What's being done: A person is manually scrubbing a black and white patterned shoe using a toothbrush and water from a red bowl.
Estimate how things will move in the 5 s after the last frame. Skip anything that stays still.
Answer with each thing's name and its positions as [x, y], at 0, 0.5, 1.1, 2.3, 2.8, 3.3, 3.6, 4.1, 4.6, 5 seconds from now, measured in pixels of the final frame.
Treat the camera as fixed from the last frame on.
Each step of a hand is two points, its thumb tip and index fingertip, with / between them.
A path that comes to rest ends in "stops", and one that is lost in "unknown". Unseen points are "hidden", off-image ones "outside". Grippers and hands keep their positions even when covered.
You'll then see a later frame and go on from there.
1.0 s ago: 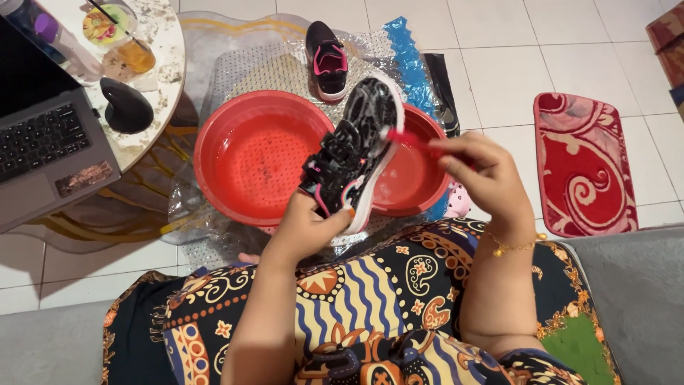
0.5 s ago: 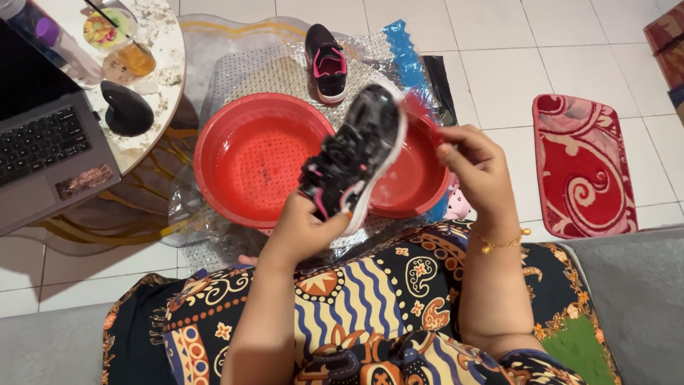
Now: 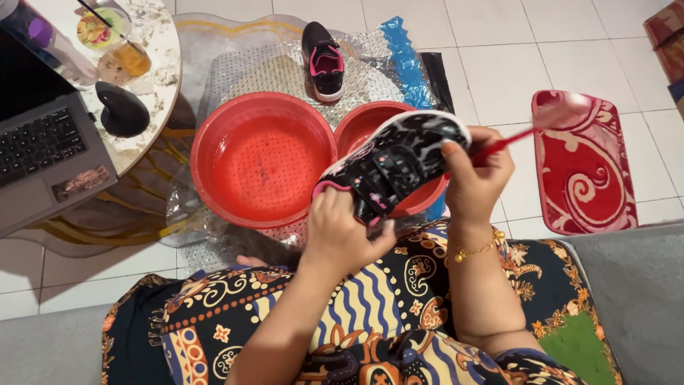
black patterned sneaker with white and pink sole: [391, 163] [381, 164] [314, 158] [309, 163] [325, 163] [331, 167] [329, 170] [314, 164] [312, 164] [306, 163]
red toothbrush: [515, 137] [507, 146] [402, 146] [399, 149] [349, 190] [347, 202] [352, 210] [353, 207] [361, 207] [370, 187]
left hand: [389, 222]/[363, 202] [310, 178]/[343, 166] [327, 197]/[340, 220] [348, 194]/[356, 206] [372, 205]/[359, 218] [377, 208]/[364, 221] [381, 201]/[364, 209] [362, 200]/[346, 219] [358, 196]/[347, 210] [360, 202]/[348, 207]
right hand: [442, 140]/[457, 134] [427, 153]/[446, 134] [411, 177]/[398, 156] [409, 164]/[400, 148] [368, 200]/[356, 184] [375, 207]/[361, 196] [379, 210]/[363, 197] [383, 217]/[366, 200] [389, 209]/[378, 200] [377, 193]/[372, 183]

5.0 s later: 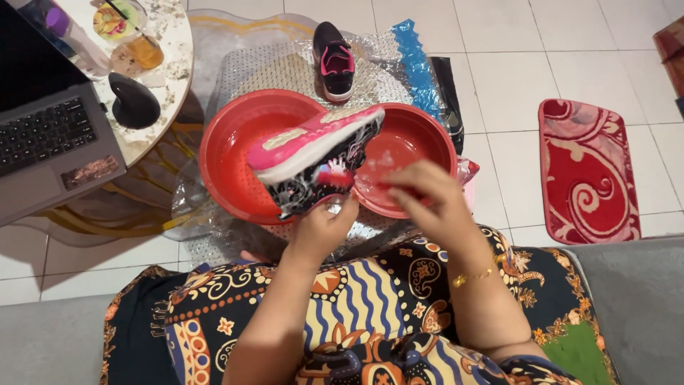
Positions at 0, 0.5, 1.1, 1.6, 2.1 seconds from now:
black patterned sneaker with white and pink sole: [315, 160] [312, 157] [312, 150] [290, 144] [290, 147]
red toothbrush: [379, 186] [384, 172] [373, 183] [417, 157] [419, 154]
left hand: [367, 201]/[355, 206] [353, 206]/[347, 214] [341, 211]/[345, 214] [324, 201]/[330, 196] [327, 198]/[331, 186]
right hand: [386, 193]/[381, 182] [393, 180]/[390, 170] [379, 187]/[375, 177] [421, 167]/[413, 154] [419, 160]/[418, 147]

